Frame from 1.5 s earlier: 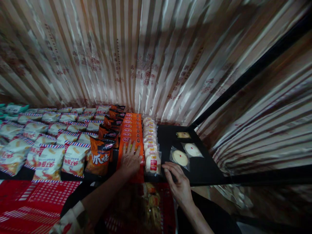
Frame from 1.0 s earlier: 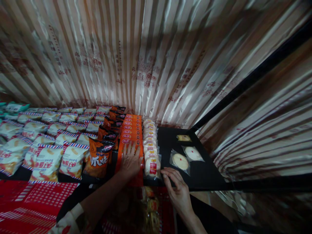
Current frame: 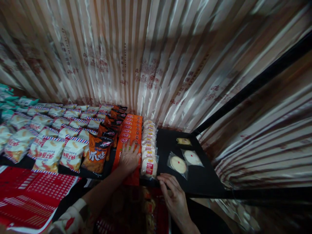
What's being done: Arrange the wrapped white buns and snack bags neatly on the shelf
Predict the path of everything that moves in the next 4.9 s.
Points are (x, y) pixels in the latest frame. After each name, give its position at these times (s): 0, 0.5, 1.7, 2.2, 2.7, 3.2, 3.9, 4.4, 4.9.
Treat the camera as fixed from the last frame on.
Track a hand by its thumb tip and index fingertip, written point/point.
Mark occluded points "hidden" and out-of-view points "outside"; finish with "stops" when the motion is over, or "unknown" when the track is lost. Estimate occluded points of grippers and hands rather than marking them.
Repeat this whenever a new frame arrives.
left hand: (140, 153)/(139, 146) (140, 153)/(139, 145) (159, 176)/(160, 164) (160, 187)/(163, 176) (161, 187)/(161, 174) stops
right hand: (162, 182)/(157, 180) (163, 185)/(158, 183) (167, 159)/(165, 152) (164, 128)/(161, 125) (159, 123)/(155, 122) (156, 122)/(153, 121) (160, 126)/(155, 124) (159, 125)/(155, 123) (162, 128)/(157, 125)

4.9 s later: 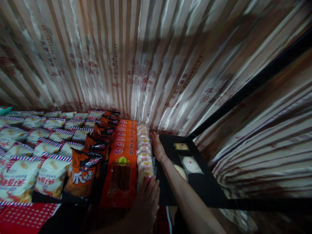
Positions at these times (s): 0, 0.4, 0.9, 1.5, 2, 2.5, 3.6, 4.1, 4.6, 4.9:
left hand: (159, 203)/(159, 188) (159, 204)/(159, 188) (159, 204)/(159, 188) (160, 203)/(161, 188) (151, 218)/(150, 200) (147, 213)/(149, 197) (143, 177)/(139, 164) (146, 171)/(141, 158) (146, 174)/(142, 160) (157, 209)/(156, 188)
right hand: (158, 134)/(153, 131) (158, 136)/(152, 133) (163, 143)/(156, 138) (178, 182)/(172, 166) (167, 195)/(159, 177) (164, 183)/(157, 168) unknown

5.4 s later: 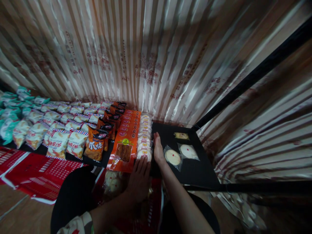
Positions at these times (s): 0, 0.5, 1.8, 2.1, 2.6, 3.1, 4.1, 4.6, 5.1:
wrapped white bun with red label: (173, 157) (173, 157) (169, 165) (167, 167) (167, 168) (168, 173) (168, 171) (172, 173) (176, 168)
left hand: (151, 177)/(151, 163) (149, 177)/(150, 164) (158, 192)/(163, 180) (160, 186)/(166, 174) (160, 179)/(166, 170) (163, 179)/(166, 175) (161, 170)/(164, 168) (168, 164)/(163, 160) (172, 171)/(172, 165)
right hand: (158, 138)/(157, 132) (166, 147)/(162, 140) (174, 177)/(172, 168) (172, 179)/(171, 170) (174, 184)/(171, 173) (175, 186)/(170, 178) (176, 175)/(178, 166) (178, 180)/(181, 181) (179, 178)/(179, 178)

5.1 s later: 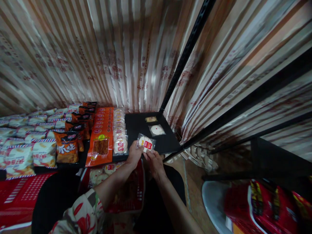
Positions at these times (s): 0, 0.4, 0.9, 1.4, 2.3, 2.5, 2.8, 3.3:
wrapped white bun with red label: (146, 144) (145, 147) (142, 138) (138, 124) (131, 114) stops
left hand: (143, 147)/(143, 143) (143, 148)/(145, 144) (139, 137)/(139, 129) (141, 132)/(138, 125) (136, 117)/(134, 116) stops
right hand: (148, 150)/(150, 150) (149, 146)/(153, 140) (145, 138)/(145, 137) (140, 125)/(141, 125) (133, 114)/(134, 114) (133, 113)/(134, 113) (132, 114)/(133, 113) (133, 115)/(134, 111)

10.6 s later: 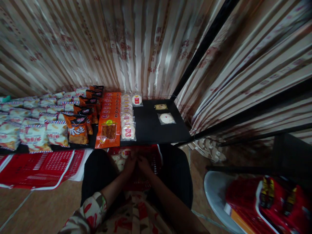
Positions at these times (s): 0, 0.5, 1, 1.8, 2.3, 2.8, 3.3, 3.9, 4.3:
wrapped white bun with red label: hidden (138, 157) (142, 159) (150, 142) (151, 132) (152, 125) (152, 122) (151, 125) (148, 119)
right hand: (138, 159)/(133, 157) (142, 161)/(139, 158) (152, 160)/(145, 157) (155, 143)/(152, 142) (156, 134)/(154, 139) (156, 128)/(153, 131) (155, 127)/(150, 131) (153, 128)/(154, 118) (150, 121)/(149, 123)

